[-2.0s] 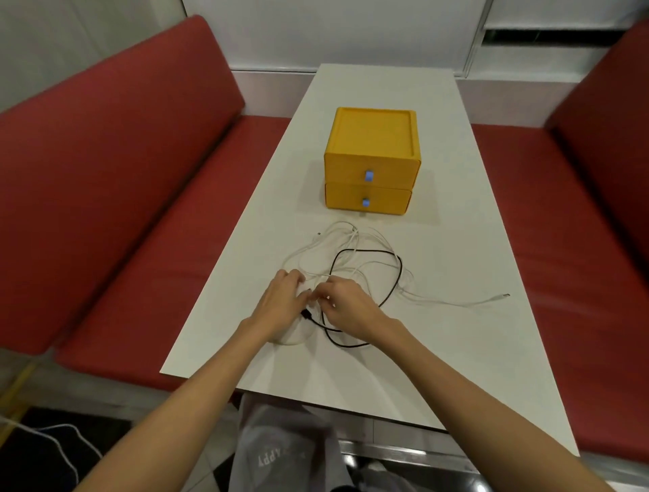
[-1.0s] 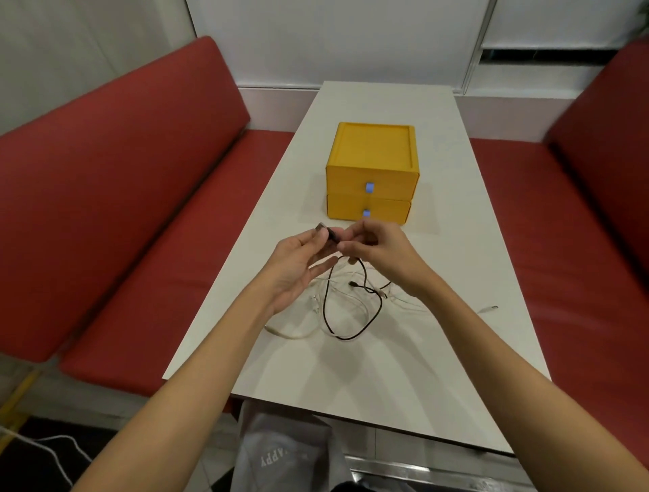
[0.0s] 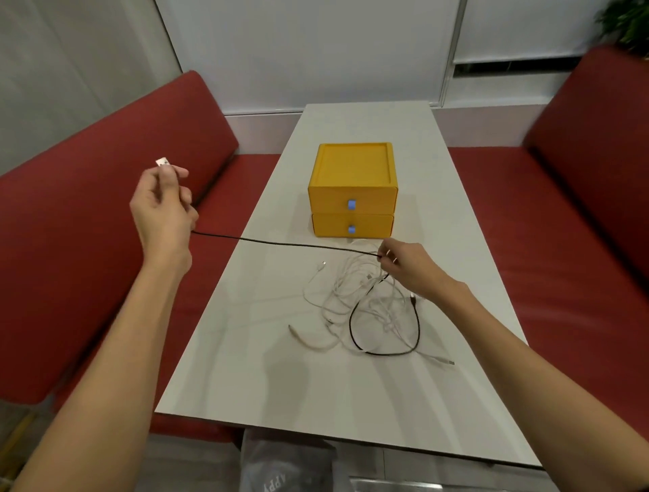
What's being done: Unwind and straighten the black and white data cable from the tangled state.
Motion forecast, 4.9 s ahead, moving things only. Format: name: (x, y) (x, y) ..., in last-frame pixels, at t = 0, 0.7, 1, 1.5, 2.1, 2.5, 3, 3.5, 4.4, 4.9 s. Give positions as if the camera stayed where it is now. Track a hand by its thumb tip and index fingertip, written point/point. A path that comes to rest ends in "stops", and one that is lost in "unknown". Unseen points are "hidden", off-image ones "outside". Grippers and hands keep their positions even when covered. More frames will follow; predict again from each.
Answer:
black data cable: (340, 250) (367, 264) (357, 220) (332, 186) (401, 280) (415, 356) (415, 380) (415, 380) (420, 379) (421, 383)
off-white data cable: (330, 330) (330, 330) (330, 330) (330, 330) (330, 330) (330, 330) (330, 330) (340, 315) (363, 303) (357, 312)
left hand: (167, 161)/(190, 175) (340, 206)/(345, 215) (331, 201)/(341, 214) (299, 182)/(312, 190) (358, 260)/(368, 276) (327, 240)/(340, 250) (340, 263)/(345, 264) (335, 268)/(343, 270) (356, 228)/(363, 207) (343, 219)/(354, 222)
right hand: (383, 258)/(382, 260) (352, 216)/(346, 220) (353, 226)/(350, 230) (404, 209)/(392, 218) (466, 298)/(458, 295) (474, 307)/(468, 301) (442, 290)/(431, 288) (411, 292)/(410, 294) (361, 228)/(357, 223) (370, 226)/(354, 215)

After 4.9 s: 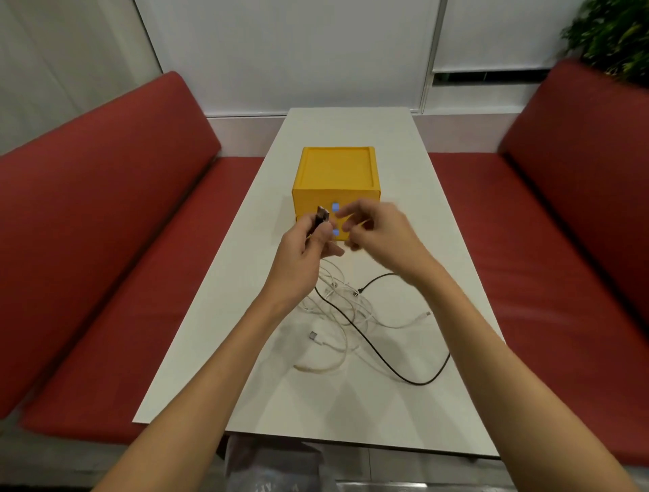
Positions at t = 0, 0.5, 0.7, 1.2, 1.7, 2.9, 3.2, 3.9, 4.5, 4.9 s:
black data cable: (404, 380) (381, 370) (379, 377) (378, 380) (378, 375) (359, 352) (362, 354) (365, 351) (374, 353) (389, 361)
off-white data cable: (340, 309) (334, 278) (334, 272) (341, 261) (314, 271) (366, 187) (409, 233) (438, 250) (426, 296) (436, 313)
left hand: (327, 220)/(338, 223) (267, 202)/(279, 212) (273, 218)/(286, 230) (280, 235)/(291, 246) (279, 199)/(292, 209) (246, 236)/(257, 245) (245, 239)/(254, 246) (260, 241)/(267, 251) (287, 237)/(296, 248) (309, 242)/(316, 250)
right hand: (353, 227)/(337, 217) (355, 275)/(352, 284) (361, 243)/(358, 248) (353, 247)/(348, 253) (332, 279)/(315, 262) (385, 138)/(382, 148) (401, 199)/(415, 209) (431, 188)/(417, 184) (478, 273)/(463, 258) (446, 288)/(453, 286)

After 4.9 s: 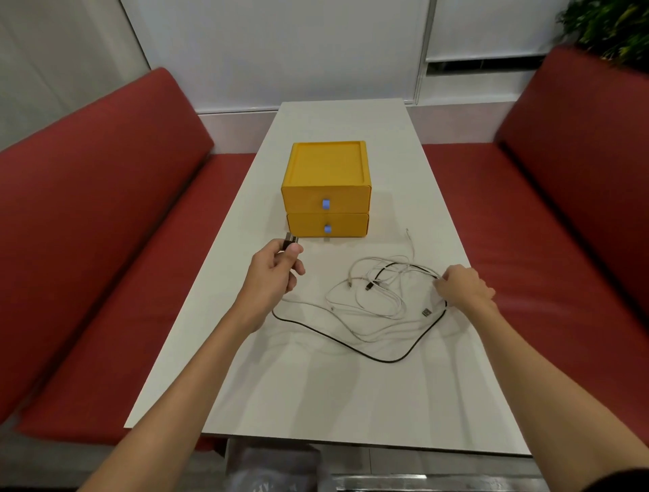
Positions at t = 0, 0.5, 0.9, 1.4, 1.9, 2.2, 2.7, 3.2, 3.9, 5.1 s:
black data cable: (379, 361) (383, 371) (384, 371) (384, 374) (383, 374) (387, 376) (390, 376) (391, 376) (394, 375) (397, 358)
off-white data cable: (411, 322) (424, 303) (424, 290) (423, 316) (407, 328) (401, 331) (403, 327) (413, 322) (416, 321) (424, 302)
white data cable: (390, 296) (390, 296) (390, 296) (390, 296) (390, 296) (367, 300) (364, 295) (396, 232) (370, 218) (376, 309)
left hand: (296, 242)/(304, 250) (307, 244)/(314, 253) (313, 243)/(322, 251) (310, 245)/(319, 257) (315, 250)/(317, 259) (306, 250)/(318, 252) (300, 247)/(314, 248) (310, 244)/(321, 245) (310, 238)/(324, 238) (327, 182)/(337, 174)
right hand: (439, 283)/(447, 281) (454, 267)/(454, 263) (475, 276)/(470, 259) (443, 300)/(467, 290) (414, 277)/(407, 270) (426, 288)/(417, 288) (419, 269)/(416, 263) (462, 77)/(449, 83) (391, 104)/(373, 105) (357, 166)/(343, 162)

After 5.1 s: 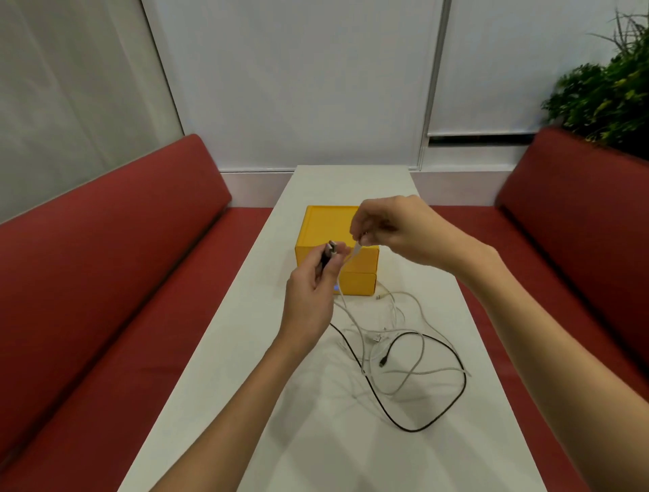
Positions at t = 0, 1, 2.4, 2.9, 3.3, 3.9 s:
black data cable: (406, 429) (409, 434) (373, 431) (374, 432) (370, 434) (369, 433)
off-white data cable: (431, 371) (430, 373) (356, 401) stops
white data cable: (390, 391) (393, 391) (406, 284) (420, 269) (415, 262) (410, 348)
left hand: (341, 252)/(350, 245) (328, 245)/(341, 248) (251, 260)/(265, 267) (246, 267)/(260, 275) (244, 270)/(258, 277) (243, 257)/(258, 264)
right hand: (367, 238)/(355, 235) (377, 234)/(350, 223) (436, 261)/(438, 271) (438, 225)/(436, 219) (420, 201)/(406, 189) (459, 347)/(452, 350)

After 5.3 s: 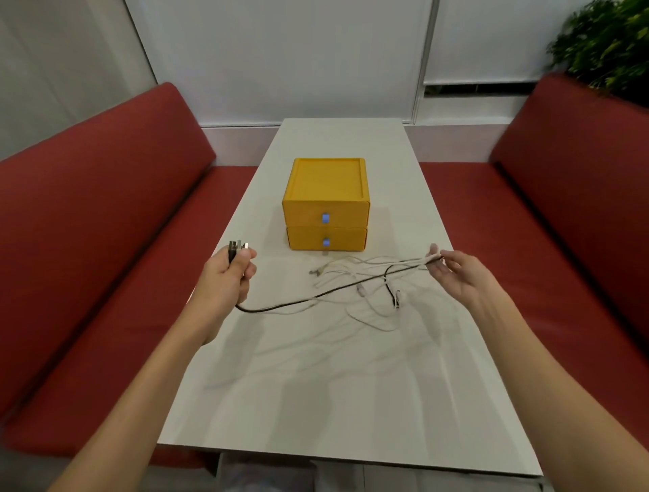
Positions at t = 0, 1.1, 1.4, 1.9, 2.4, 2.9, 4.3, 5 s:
black data cable: (345, 286) (358, 351) (365, 351) (371, 353) (390, 357) (383, 352) (344, 328) (338, 330)
off-white data cable: (365, 286) (353, 353) (351, 356) (359, 358) (370, 358) (365, 346) (333, 361) (329, 366)
white data cable: (396, 266) (382, 338) (353, 336) (368, 334) (390, 341) (367, 326) (343, 307) (337, 302)
short white data cable: (370, 321) (370, 321) (342, 313) (348, 311) (308, 282) hidden (313, 234) (290, 202)
left hand: (244, 247)/(256, 257) (257, 254)/(263, 264) (270, 256)/(276, 264) (277, 251)/(282, 261) (298, 238)/(312, 245) (319, 233)/(334, 232) (202, 213)/(219, 217) (189, 216)/(206, 220)
right hand: (437, 256)/(443, 253) (408, 279)/(406, 279) (364, 298)/(365, 302) (368, 281)/(370, 294) (356, 226)/(347, 231) (322, 250)/(320, 261) (425, 223)/(427, 223) (414, 205)/(394, 197)

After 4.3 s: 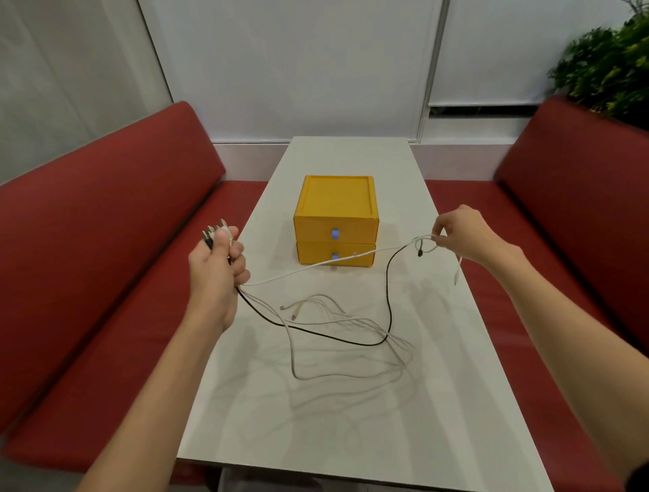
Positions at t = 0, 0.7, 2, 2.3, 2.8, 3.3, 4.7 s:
black data cable: (355, 343) (349, 345) (369, 346) (338, 282) (334, 276) (346, 302) (442, 315)
off-white data cable: (345, 375) (340, 381) (354, 385) (364, 314) (350, 293) (356, 314) (381, 362)
white data cable: (355, 322) (349, 317) (368, 319) (349, 276) (345, 275) (372, 301) (328, 271)
short white data cable: (355, 255) (336, 219) (326, 273) (323, 264) (334, 266) (336, 293) (334, 270)
left hand: (221, 228)/(238, 232) (209, 231)/(224, 235) (317, 202)/(332, 206) (244, 187)/(259, 191) (212, 207)/(226, 213) (216, 214)/(232, 220) (329, 240)/(336, 236)
right hand: (434, 241)/(436, 241) (424, 223)/(404, 215) (307, 288)/(303, 270) (345, 282)/(356, 304) (417, 277)/(410, 281) (395, 253)/(398, 266) (327, 275)/(310, 292)

